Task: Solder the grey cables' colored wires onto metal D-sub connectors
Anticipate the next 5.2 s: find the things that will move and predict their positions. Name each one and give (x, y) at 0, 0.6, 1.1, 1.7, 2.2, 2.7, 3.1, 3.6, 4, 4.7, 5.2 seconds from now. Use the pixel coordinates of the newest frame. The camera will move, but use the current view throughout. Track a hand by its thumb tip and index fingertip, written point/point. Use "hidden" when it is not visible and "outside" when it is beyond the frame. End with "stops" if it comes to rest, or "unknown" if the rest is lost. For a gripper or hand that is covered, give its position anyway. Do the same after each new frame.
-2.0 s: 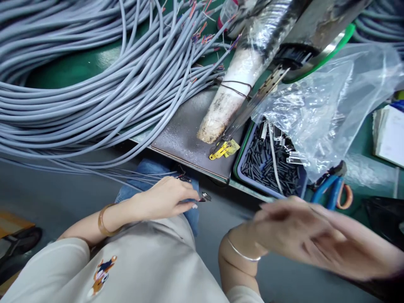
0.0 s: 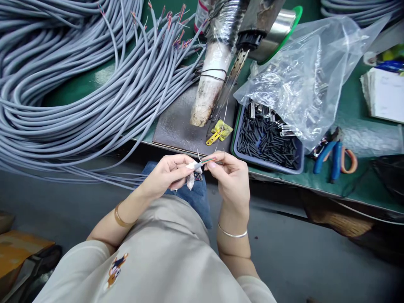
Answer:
thin solder wire: (222, 130) (223, 127) (223, 122) (224, 122) (222, 126) (219, 135) (215, 139) (218, 140) (221, 135) (219, 141) (222, 140)
left hand: (200, 167)/(196, 172) (202, 163)/(199, 163) (203, 162)/(199, 163) (205, 163)/(202, 166) (204, 166)/(203, 167) (202, 166)/(203, 167) (201, 162)/(197, 163) (198, 167)/(203, 167) (197, 168)/(205, 169) (197, 173)/(205, 173) (197, 169)/(204, 169)
right hand: (204, 160)/(202, 161) (208, 159)/(208, 161) (206, 158)/(208, 161) (206, 158)/(209, 159) (207, 157)/(211, 160) (207, 158)/(209, 163) (206, 160)/(205, 163) (206, 161)/(205, 162) (207, 165)/(205, 164) (207, 168)/(207, 170) (210, 168)/(210, 167)

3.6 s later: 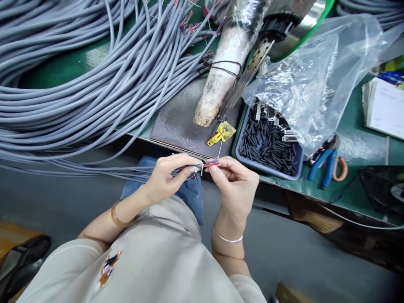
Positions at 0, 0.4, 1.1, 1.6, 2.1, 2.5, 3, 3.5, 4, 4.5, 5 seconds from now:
grey cable with colored wires: (198, 167) (200, 169) (202, 174) (203, 170) (205, 171) (206, 173) (205, 169) (201, 169) (198, 168) stops
thin solder wire: (222, 141) (225, 137) (222, 143) (226, 142) (237, 136) (227, 136) (227, 136) (228, 134) (231, 135) (232, 135) (227, 138)
left hand: (198, 169)/(203, 169) (197, 171)/(205, 172) (197, 175)/(205, 176) (197, 172)/(205, 172) (198, 172)/(203, 174) (213, 175)/(206, 178) (212, 171)/(205, 173) (218, 174)/(201, 175) (214, 171)/(197, 173) stops
right hand: (207, 163)/(205, 164) (207, 167)/(205, 166) (207, 170)/(207, 173) (211, 170)/(211, 170) (213, 172)/(209, 173) (209, 170)/(209, 173) (212, 166)/(209, 169) (207, 169)/(205, 171) (218, 171)/(214, 160) (212, 172)/(210, 168) (210, 172)/(206, 169)

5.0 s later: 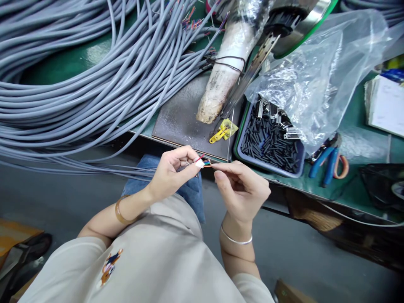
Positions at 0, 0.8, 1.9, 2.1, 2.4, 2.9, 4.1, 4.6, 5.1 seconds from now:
grey cable with colored wires: (199, 163) (200, 166) (199, 166) (200, 168) (198, 165) (196, 164) (170, 167) (163, 172) (195, 164)
thin solder wire: (230, 135) (229, 132) (236, 134) (234, 133) (235, 133) (235, 134) (229, 142) (226, 143) (224, 140)
left hand: (216, 168)/(199, 170) (214, 171)/(197, 173) (214, 171)/(199, 171) (217, 175)/(201, 173) (213, 171)/(197, 172) (212, 169)/(195, 174) (172, 166)/(168, 174) (169, 175)/(164, 177) (206, 172)/(193, 172)
right hand: (213, 169)/(209, 166) (215, 165)/(209, 167) (213, 171)/(211, 168) (206, 170)/(205, 170) (210, 171)/(209, 168) (215, 171)/(212, 170) (227, 181)/(220, 172) (190, 184)/(187, 177) (201, 164)/(198, 165)

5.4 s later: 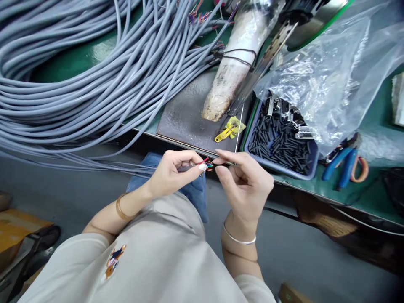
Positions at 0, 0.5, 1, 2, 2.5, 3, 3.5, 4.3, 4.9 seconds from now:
grey cable with colored wires: (202, 166) (202, 169) (157, 173) (190, 166) (194, 169) (194, 168) (195, 170) (184, 151) (191, 155)
metal D-sub connector: hidden hidden hidden hidden hidden hidden hidden (301, 134) (355, 122)
thin solder wire: (240, 128) (240, 128) (241, 144) (240, 138) (236, 136) (233, 138) (267, 135) hidden hidden
left hand: (210, 170)/(201, 175) (212, 174)/(201, 177) (158, 174)/(154, 176) (200, 171)/(189, 173) (205, 177)/(195, 177) (202, 170)/(196, 177) (202, 170)/(196, 178) (192, 152)/(184, 157) (200, 157)/(194, 161)
right hand: (215, 163)/(215, 153) (210, 165)/(207, 172) (242, 171)/(270, 151) (211, 174)/(204, 164) (209, 173)/(200, 164) (211, 171)/(202, 165) (246, 167)/(248, 165) (307, 134)/(301, 139) (341, 132)/(348, 139)

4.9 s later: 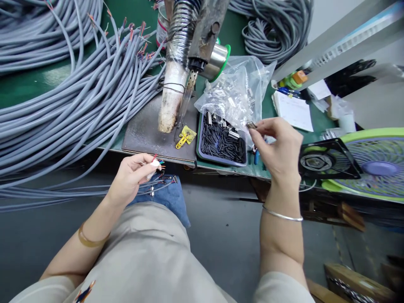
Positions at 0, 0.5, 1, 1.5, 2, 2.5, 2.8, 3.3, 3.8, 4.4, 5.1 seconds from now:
grey cable with colored wires: (155, 163) (166, 166) (164, 159) (166, 153) (169, 149) stops
metal D-sub connector: (251, 125) (178, 169) (176, 160) (178, 148) (180, 146) (180, 143) (179, 147) (178, 146) (181, 145) (181, 143) (178, 146)
left hand: (162, 164)/(159, 168) (173, 166)/(170, 171) (171, 159)/(169, 163) (173, 154)/(169, 159) (174, 148)/(171, 154) (174, 147)/(172, 153) (174, 148)/(172, 153) (175, 151)/(173, 156) (176, 149)/(174, 155) stops
right hand: (247, 132)/(252, 136) (180, 163)/(187, 167) (183, 159)/(188, 162) (186, 158)/(184, 157) (184, 154)/(185, 156) (182, 151)/(183, 153) (182, 153)/(182, 155) (182, 153)/(182, 155) (183, 152)/(185, 154) (184, 150)/(185, 153) (182, 155)/(184, 158)

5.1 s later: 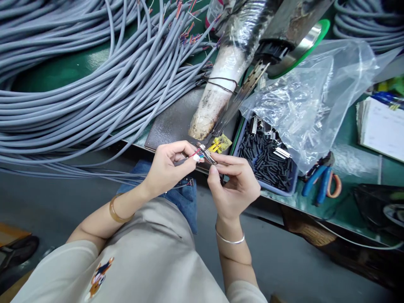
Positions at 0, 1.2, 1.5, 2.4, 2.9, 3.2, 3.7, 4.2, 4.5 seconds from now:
thin solder wire: hidden hidden hidden hidden hidden hidden hidden (238, 143) (232, 134)
right hand: (210, 166)/(213, 172) (211, 164)/(214, 168) (208, 165)/(210, 168) (206, 164)/(209, 168) (207, 162)/(209, 166) (205, 159)/(208, 162) (202, 162)/(205, 167) (250, 177)/(287, 174) (208, 165)/(210, 168)

